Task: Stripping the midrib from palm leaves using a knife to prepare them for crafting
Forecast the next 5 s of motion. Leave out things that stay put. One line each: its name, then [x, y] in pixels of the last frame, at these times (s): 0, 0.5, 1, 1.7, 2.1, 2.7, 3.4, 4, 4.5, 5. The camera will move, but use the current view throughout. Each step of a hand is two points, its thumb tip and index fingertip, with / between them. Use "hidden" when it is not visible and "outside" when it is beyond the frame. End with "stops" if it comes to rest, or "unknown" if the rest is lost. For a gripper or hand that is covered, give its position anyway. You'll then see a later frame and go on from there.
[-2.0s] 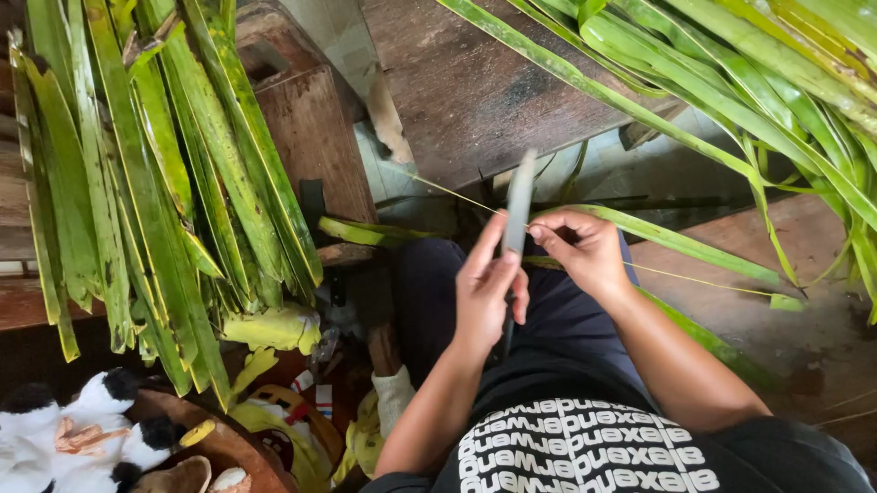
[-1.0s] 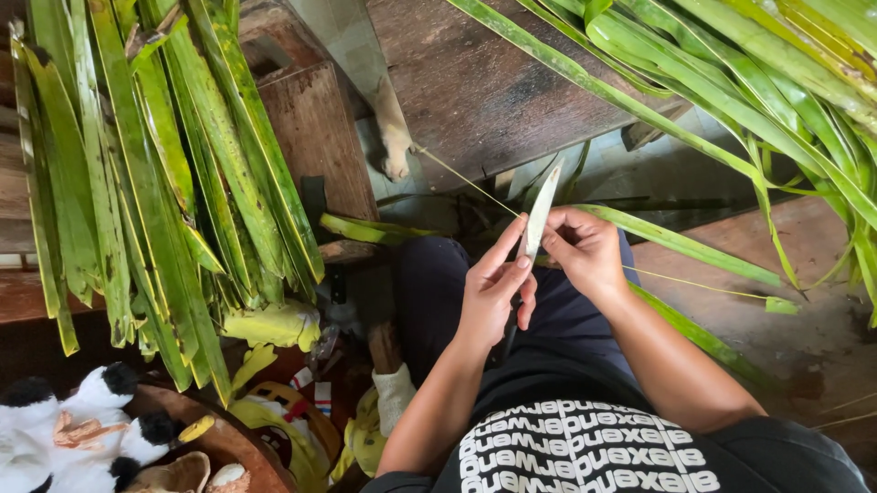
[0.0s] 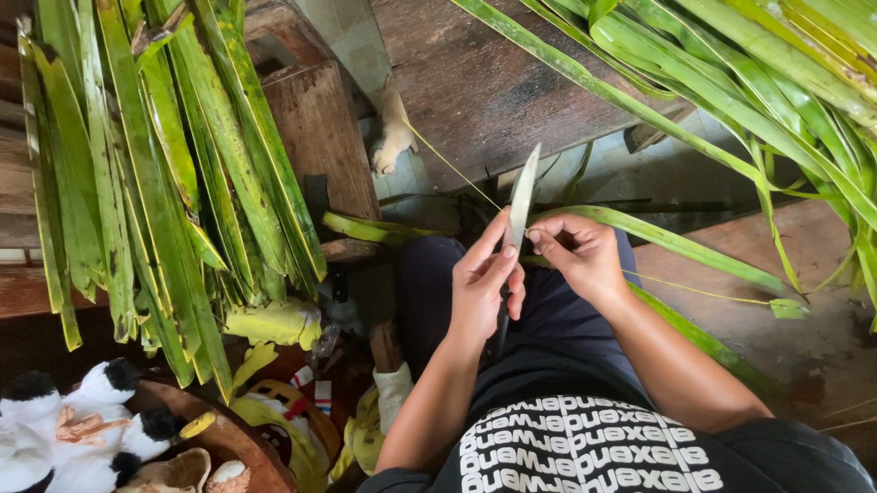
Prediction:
knife with black handle: [515, 236] [510, 233] [505, 231] [525, 238] [522, 240] [471, 224] [494, 230] [468, 224] [508, 234] [464, 223]
left hand: [513, 251]/[503, 210] [510, 249]/[498, 211] [503, 246]/[487, 204] [522, 256]/[516, 215] [523, 257]/[515, 216] [474, 236]/[457, 200] [494, 243]/[480, 205] [470, 236]/[450, 202] [511, 247]/[496, 210] [466, 235]/[446, 202]
right hand: [537, 239]/[535, 236] [529, 242]/[528, 238] [537, 233]/[535, 233] [535, 235]/[535, 234] [532, 236]/[531, 232] [540, 240]/[538, 235] [514, 233]/[511, 228] [528, 235]/[526, 230] [520, 232]/[519, 226] [541, 238]/[540, 232]

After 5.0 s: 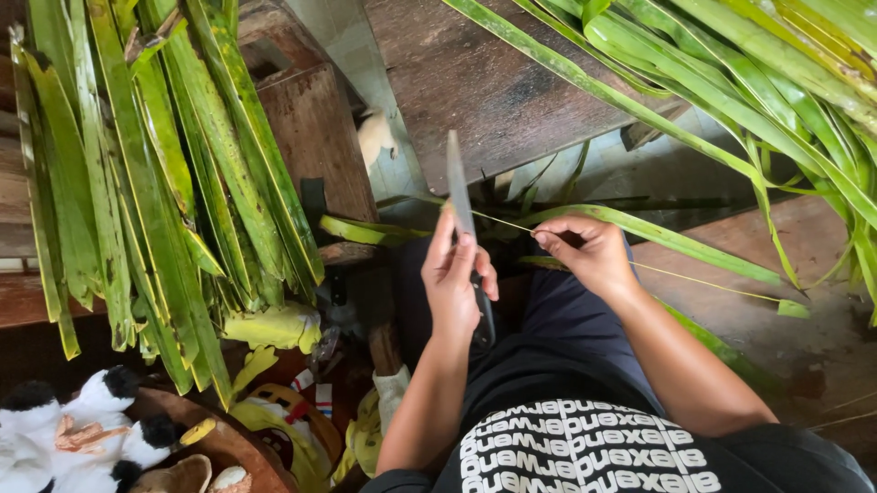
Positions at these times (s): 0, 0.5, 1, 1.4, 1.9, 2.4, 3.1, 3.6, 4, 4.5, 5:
knife with black handle: [465, 226] [520, 240] [515, 239] [500, 236] [519, 243] [517, 241] [511, 238] [498, 236] [460, 231] [493, 233] [525, 245]
thin palm leaf midrib: [534, 233] [535, 230] [530, 231] [527, 230] [535, 233] [533, 231] [526, 232] [523, 241] [535, 234] [527, 233] [512, 223]
left hand: [466, 238]/[447, 205] [517, 256]/[509, 216] [512, 253]/[503, 214] [498, 247]/[485, 211] [519, 256]/[510, 217] [515, 257]/[505, 219] [510, 253]/[503, 215] [499, 250]/[487, 213] [460, 243]/[439, 210] [491, 245]/[478, 208] [526, 258]/[516, 216]

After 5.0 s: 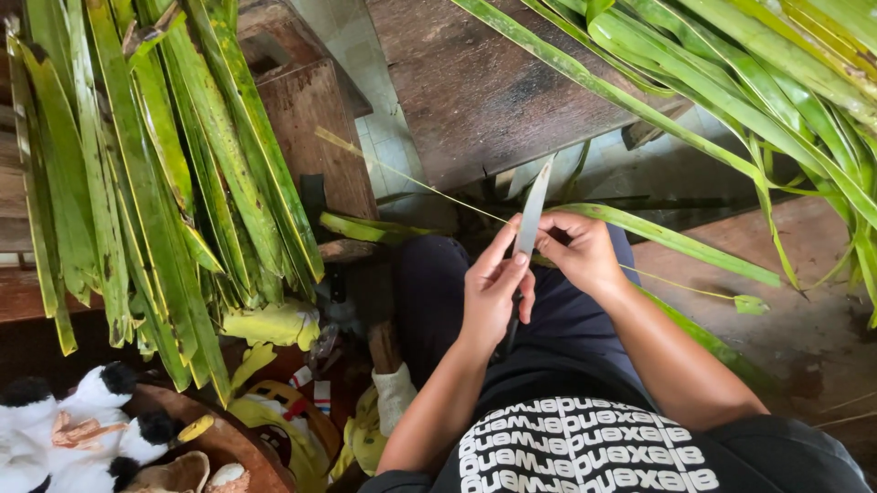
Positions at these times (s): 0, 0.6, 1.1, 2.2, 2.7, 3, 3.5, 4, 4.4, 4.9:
knife with black handle: [523, 244] [523, 244] [513, 241] [517, 244] [491, 233] [515, 244] [494, 234] [505, 234] [489, 233] [499, 235]
left hand: [524, 257]/[514, 215] [524, 257]/[515, 216] [513, 255]/[505, 216] [516, 259]/[505, 220] [490, 246]/[480, 212] [517, 257]/[506, 220] [493, 248]/[481, 212] [502, 248]/[486, 209] [489, 248]/[474, 209] [497, 250]/[476, 208]

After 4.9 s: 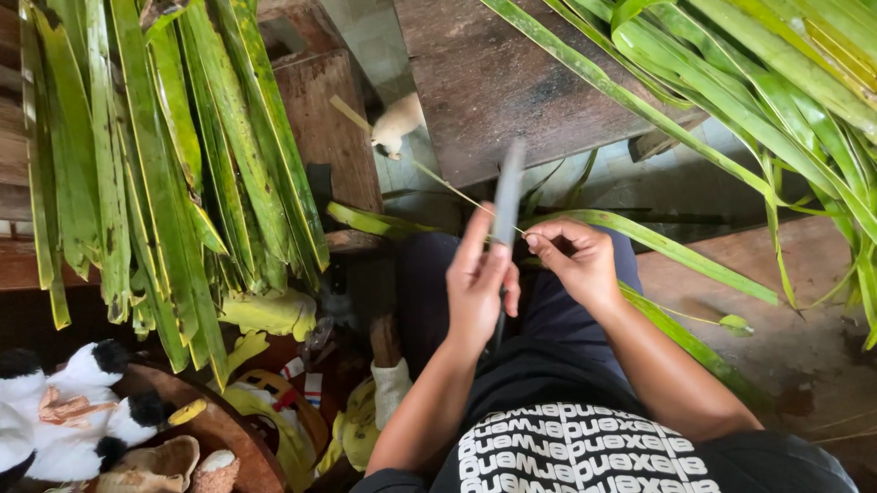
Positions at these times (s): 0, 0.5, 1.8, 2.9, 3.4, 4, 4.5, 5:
knife with black handle: [503, 234] [474, 220] [528, 242] [532, 245] [514, 235] [522, 237] [504, 231] [510, 235]
thin palm leaf midrib: [521, 231] [447, 198] [477, 195] [479, 200] [471, 199] stops
left hand: [501, 249]/[482, 205] [475, 233]/[457, 195] [526, 256]/[519, 212] [532, 258]/[524, 216] [514, 250]/[504, 211] [520, 253]/[513, 215] [503, 244]/[495, 207] [508, 249]/[490, 207]

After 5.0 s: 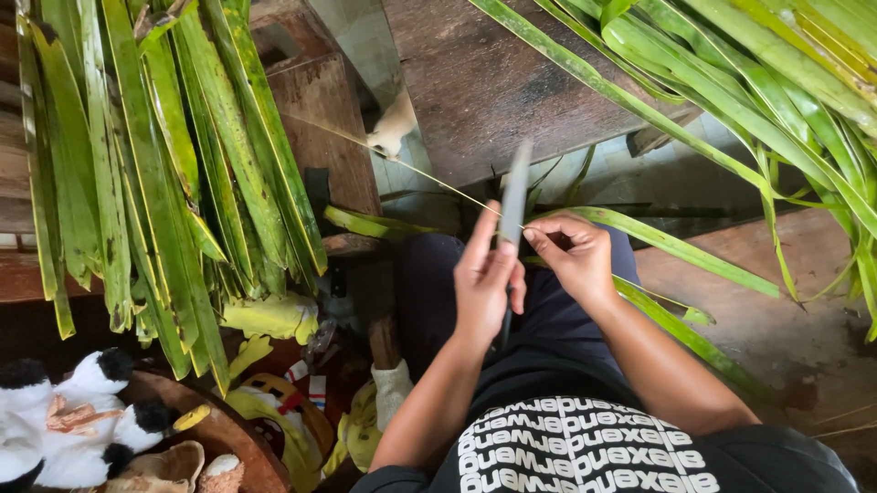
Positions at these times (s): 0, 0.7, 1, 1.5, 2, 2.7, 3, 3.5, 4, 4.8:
knife with black handle: [510, 233] [472, 223] [521, 243] [522, 245] [521, 243] [496, 232] [491, 229] [521, 244] [517, 241] [514, 239]
thin palm leaf midrib: [467, 197] [432, 192] [464, 198] [460, 198] stops
left hand: [509, 247]/[490, 206] [474, 233]/[458, 196] [519, 257]/[507, 215] [521, 259]/[512, 218] [521, 257]/[512, 218] [495, 243]/[484, 207] [493, 241]/[478, 206] [521, 258]/[510, 216] [517, 256]/[510, 217] [513, 255]/[503, 214]

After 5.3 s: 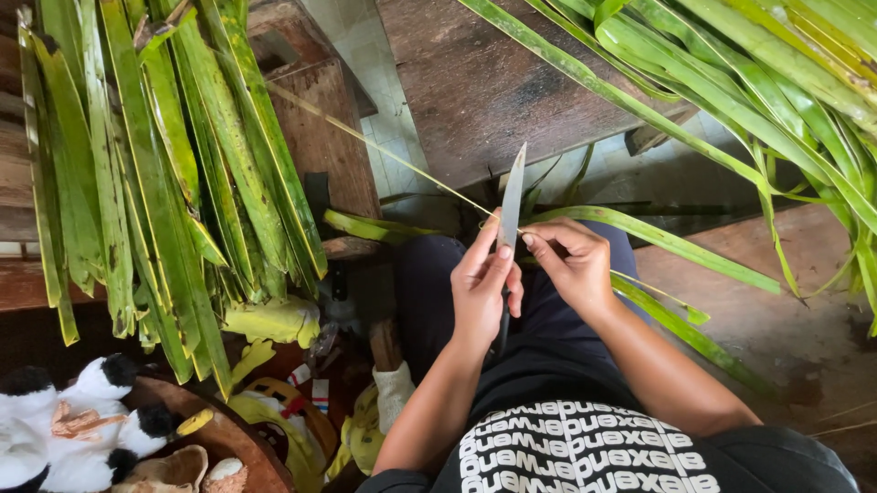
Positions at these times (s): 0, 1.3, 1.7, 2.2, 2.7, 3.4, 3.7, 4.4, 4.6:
knife with black handle: [507, 237] [515, 238] [497, 228] [484, 230] [473, 225] [513, 238] [527, 244] [526, 243] [510, 236]
thin palm leaf midrib: [462, 197] [463, 205] [466, 205] [461, 196] [425, 195] [465, 202] stops
left hand: [507, 252]/[495, 212] [515, 253]/[508, 216] [499, 243]/[488, 207] [485, 245]/[454, 204] [475, 237]/[459, 203] [511, 254]/[502, 215] [528, 260]/[518, 218] [525, 259]/[514, 219] [509, 252]/[498, 214]

